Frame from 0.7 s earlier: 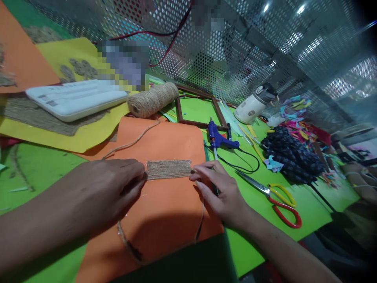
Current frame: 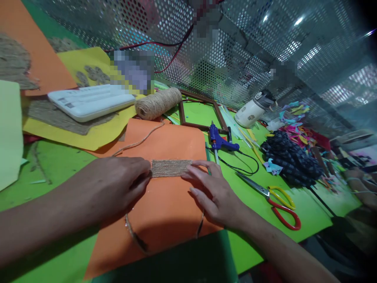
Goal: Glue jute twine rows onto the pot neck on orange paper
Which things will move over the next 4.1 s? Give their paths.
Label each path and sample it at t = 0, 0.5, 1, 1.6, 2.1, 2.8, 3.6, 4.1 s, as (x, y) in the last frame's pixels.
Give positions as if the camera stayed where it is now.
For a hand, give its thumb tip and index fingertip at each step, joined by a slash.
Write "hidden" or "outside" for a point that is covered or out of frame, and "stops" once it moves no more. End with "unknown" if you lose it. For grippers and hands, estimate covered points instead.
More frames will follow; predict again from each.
left hand: (146, 176)/(137, 187) (145, 174)/(136, 185) (144, 176)/(136, 183) (142, 175)/(135, 180) (141, 177)/(137, 180) (135, 177)/(132, 180) stops
right hand: (194, 189)/(184, 166) (196, 185)/(186, 167) (196, 182)/(187, 167) (199, 180)/(192, 169) (188, 191)/(181, 169) (189, 190)/(181, 172) (169, 193)/(156, 181) (169, 194)/(159, 182)

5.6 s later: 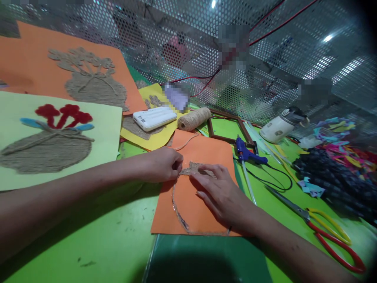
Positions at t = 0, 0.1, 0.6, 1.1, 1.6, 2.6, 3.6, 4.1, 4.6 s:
left hand: (174, 176)/(175, 177) (174, 175)/(175, 176) (174, 174)/(173, 176) (174, 175)/(173, 176) (180, 173)/(175, 175) stops
right hand: (199, 191)/(189, 178) (199, 191)/(189, 179) (199, 193)/(188, 177) (194, 197)/(183, 175) (193, 197)/(183, 175) (209, 182)/(199, 173) (207, 182)/(199, 168) (211, 179)/(201, 168) (202, 184)/(196, 174)

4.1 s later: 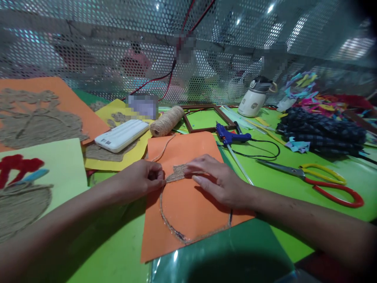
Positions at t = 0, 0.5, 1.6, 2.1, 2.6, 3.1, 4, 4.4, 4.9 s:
red and yellow handled scissors: (302, 175) (302, 175) (303, 172) (307, 175) (249, 180) (215, 173) (214, 172) stops
left hand: (168, 183)/(157, 187) (168, 184)/(157, 186) (164, 179)/(155, 183) (165, 181)/(154, 186) (164, 190)/(156, 190) (163, 186)/(157, 191) (162, 185)/(158, 191) (162, 186)/(156, 191) (163, 181)/(157, 185)
right hand: (195, 178)/(182, 170) (190, 186)/(182, 178) (323, 181)/(311, 174) (321, 184)/(302, 169) (259, 175)/(236, 169) (225, 169)/(207, 168) stops

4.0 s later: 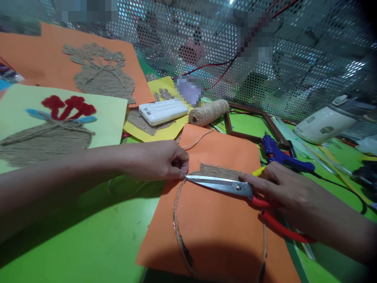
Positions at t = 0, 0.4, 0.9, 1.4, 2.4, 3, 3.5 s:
red and yellow handled scissors: (247, 190) (247, 190) (247, 189) (246, 187) (308, 195) stops
jute twine strand: (193, 145) (193, 146) (193, 144) (194, 145) (195, 143) (197, 137) (206, 136)
left hand: (184, 177)/(177, 180) (183, 177)/(176, 180) (186, 173)/(178, 174) (173, 172)/(177, 169) (184, 153)/(178, 153) (187, 137)/(181, 139) (202, 147)/(187, 154)
right hand: (258, 195)/(237, 178) (259, 191)/(238, 179) (261, 195)/(240, 182) (267, 192)/(250, 189) (315, 206)/(303, 186) (337, 175)/(323, 176) (301, 159)/(292, 160)

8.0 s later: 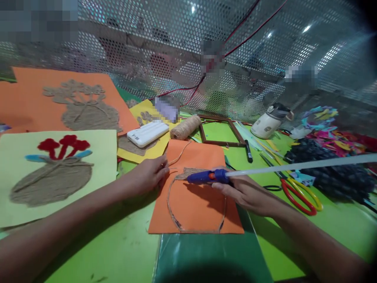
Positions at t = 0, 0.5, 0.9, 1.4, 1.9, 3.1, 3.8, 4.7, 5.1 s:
blue hot glue gun: (207, 177) (196, 176) (195, 175) (194, 176) (196, 176) (204, 176) (213, 176) (225, 179) (214, 177)
right hand: (212, 186)/(207, 191) (197, 181)/(198, 186) (195, 181)/(193, 183) (195, 181)/(191, 183) (197, 180)/(194, 184) (205, 181)/(212, 188) (212, 181)/(218, 191) (224, 185)/(225, 194) (213, 183)/(213, 190)

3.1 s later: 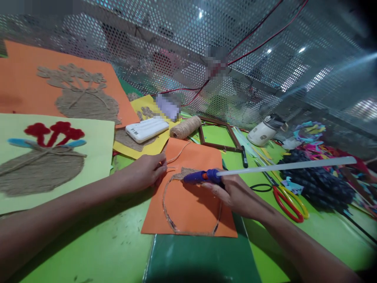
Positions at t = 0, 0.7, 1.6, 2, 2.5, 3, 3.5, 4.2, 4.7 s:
blue hot glue gun: (204, 177) (212, 178) (223, 181) (213, 179) (212, 178) (196, 177) (203, 179) stops
right hand: (203, 182)/(209, 190) (210, 183)/(215, 193) (222, 187)/(221, 197) (211, 185)/(210, 192) (209, 184)/(210, 192) (194, 182)/(193, 185) (202, 185)/(197, 186) stops

